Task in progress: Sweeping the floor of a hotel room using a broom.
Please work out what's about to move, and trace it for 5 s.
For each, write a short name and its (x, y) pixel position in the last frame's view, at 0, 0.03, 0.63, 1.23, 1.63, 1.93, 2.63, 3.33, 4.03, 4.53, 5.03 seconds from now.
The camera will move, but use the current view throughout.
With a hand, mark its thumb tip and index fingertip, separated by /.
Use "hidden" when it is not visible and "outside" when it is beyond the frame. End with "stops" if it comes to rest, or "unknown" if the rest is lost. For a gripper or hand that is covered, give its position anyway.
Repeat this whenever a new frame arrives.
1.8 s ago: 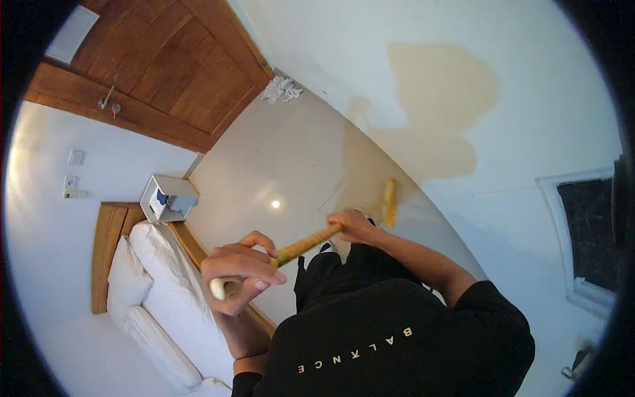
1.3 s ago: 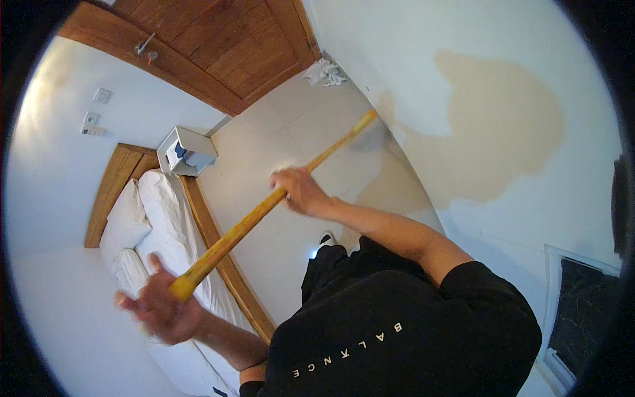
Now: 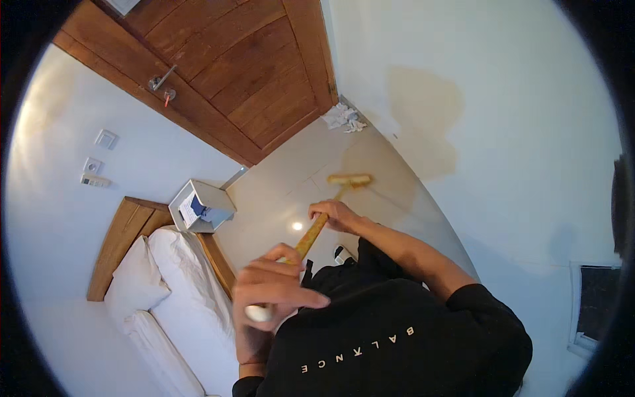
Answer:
yellow broom: (319, 222) (320, 217) (295, 162) (351, 222) (362, 210) (360, 231) (545, 236) (517, 234) (497, 281) (421, 339) (324, 354)
left hand: (315, 319)/(316, 310) (320, 311)/(320, 303) (285, 196)/(287, 186) (260, 256)/(267, 261) (361, 297)/(362, 289) (327, 393)/(324, 359) (582, 263)/(600, 212) (542, 264)/(559, 232) (485, 272)/(486, 260) (420, 306)/(417, 302) (327, 330)/(324, 327)
right hand: (323, 220)/(316, 217) (321, 214)/(315, 211) (304, 181)/(298, 178) (359, 231)/(356, 230) (351, 201)/(349, 197) (337, 209)/(334, 206) (509, 224)/(506, 222) (522, 221)/(523, 218) (550, 286)/(553, 276) (539, 371)/(543, 358) (346, 390)/(355, 383)

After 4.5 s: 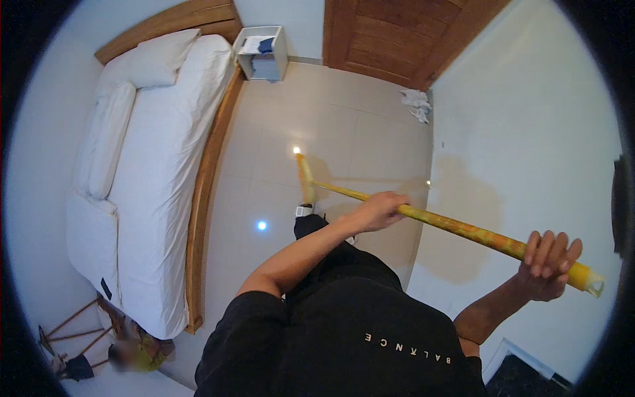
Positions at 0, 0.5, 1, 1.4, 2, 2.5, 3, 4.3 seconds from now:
yellow broom: (415, 212) (278, 186) (301, 150) (315, 146) (256, 151) (336, 87) (330, 58) (360, 18)
left hand: (404, 217)/(407, 207) (283, 194)/(285, 188) (305, 166)/(312, 157) (324, 164)/(328, 159) (265, 167)/(268, 160) (340, 117)/(347, 111) (329, 91)/(332, 87) (359, 53)/(365, 51)
right hand: (565, 277)/(565, 267) (307, 187)/(325, 189) (442, 114)/(447, 123) (372, 112)/(400, 124) (296, 127)/(302, 135) (428, 38)/(445, 53) (369, 8)/(387, 13) outside

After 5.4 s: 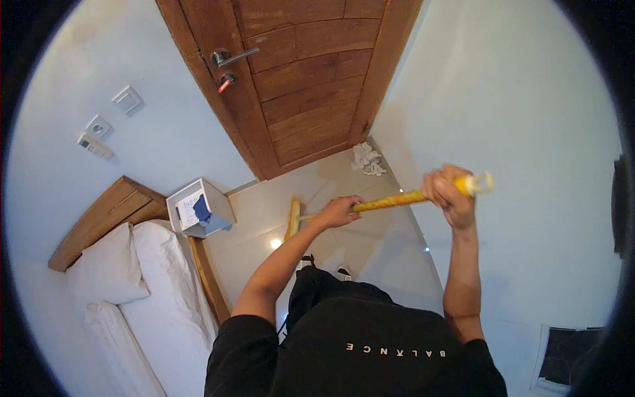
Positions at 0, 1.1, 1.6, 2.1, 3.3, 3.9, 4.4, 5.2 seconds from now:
yellow broom: (365, 206) (228, 345) (240, 341) (218, 314) (306, 204) (288, 251) (281, 267) (296, 267)
left hand: (362, 217)/(364, 202) outside outside outside (287, 242)/(278, 256) (279, 337)/(266, 339) outside/(242, 396) (230, 383)/(243, 388)
right hand: (440, 181)/(452, 194) (237, 346)/(236, 338) (255, 337)/(255, 334) (233, 318)/(232, 315) (312, 217)/(311, 213) (295, 266)/(293, 261) (287, 275)/(284, 272) (305, 270)/(303, 267)

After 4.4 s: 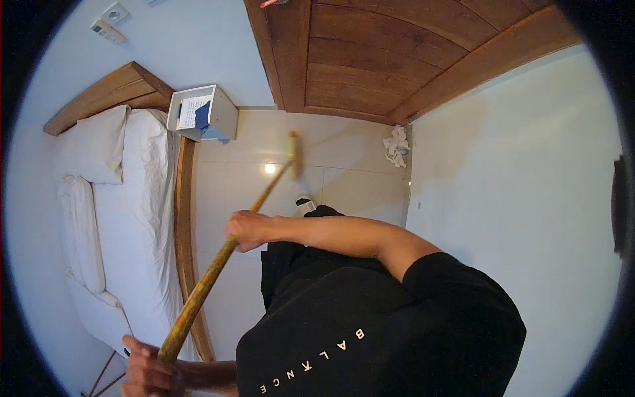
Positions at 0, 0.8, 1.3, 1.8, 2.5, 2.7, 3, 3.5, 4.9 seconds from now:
yellow broom: (227, 248) (246, 249) (297, 220) (233, 255) (227, 254) (265, 248) (294, 259) (237, 335) (337, 375)
left hand: (138, 390)/(141, 375) (137, 351)/(148, 354) (211, 280)/(212, 284) outside/(159, 386) outside/(133, 390) (176, 370)/(185, 353) (212, 341)/(214, 341) outside outside
right hand: (239, 243)/(238, 238) (260, 244)/(260, 239) (310, 222)/(312, 219) (247, 253)/(246, 247) (238, 250)/(236, 246) (274, 242)/(272, 238) (308, 245)/(309, 241) (244, 304)/(242, 299) (324, 356)/(324, 352)

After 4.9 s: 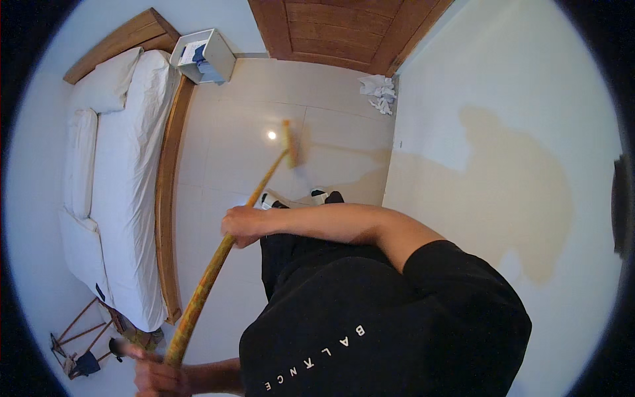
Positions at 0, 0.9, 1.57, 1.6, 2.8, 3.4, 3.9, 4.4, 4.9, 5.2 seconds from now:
yellow broom: (226, 244) (170, 298) (172, 295) (168, 300) (155, 317) (147, 310) (167, 261) (89, 236) (117, 192) (76, 184)
left hand: (147, 365)/(155, 365) outside (121, 365)/(125, 360) (121, 376)/(124, 370) (128, 394)/(133, 387) (123, 394)/(126, 387) (117, 320)/(124, 321) (54, 298)/(61, 298) (61, 219)/(69, 228) (30, 226)/(37, 230)
right hand: (236, 242)/(238, 236) (192, 290)/(192, 285) (201, 280)/(202, 276) (193, 287)/(194, 284) (179, 305)/(179, 302) (168, 297)/(166, 293) (200, 249)/(200, 245) (116, 238)/(115, 235) (152, 196)/(157, 192) (107, 188)/(107, 185)

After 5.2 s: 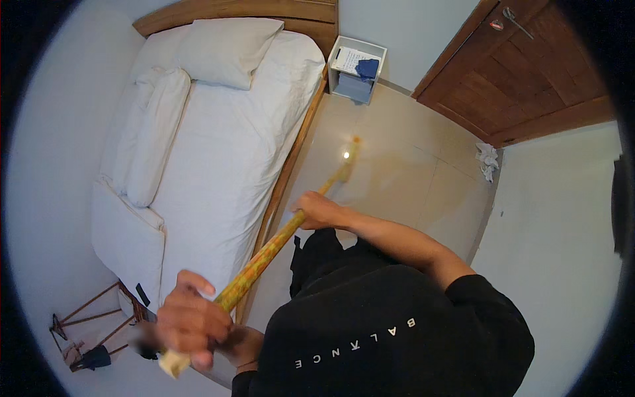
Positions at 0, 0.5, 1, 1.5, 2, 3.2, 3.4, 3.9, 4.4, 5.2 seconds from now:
yellow broom: (295, 222) (317, 195) (368, 232) (392, 261) (286, 330) (317, 229) (338, 192) (352, 153) (362, 143) (344, 144)
left hand: (202, 364)/(203, 346) (218, 217)/(222, 233) (313, 283)/(307, 291) (359, 338)/(350, 340) outside (402, 298)/(361, 311) (426, 249)/(395, 267) (432, 201)/(407, 207) (443, 183)/(404, 186) (356, 234)/(302, 251)
right hand: (301, 222)/(300, 216) (327, 207)/(328, 200) (368, 231)/(368, 225) (380, 249)/(383, 244) (285, 304)/(285, 297) (303, 229)/(296, 223) (311, 198)/(313, 191) (330, 168)/(323, 158) (339, 160)/(333, 150) (317, 166)/(316, 160)

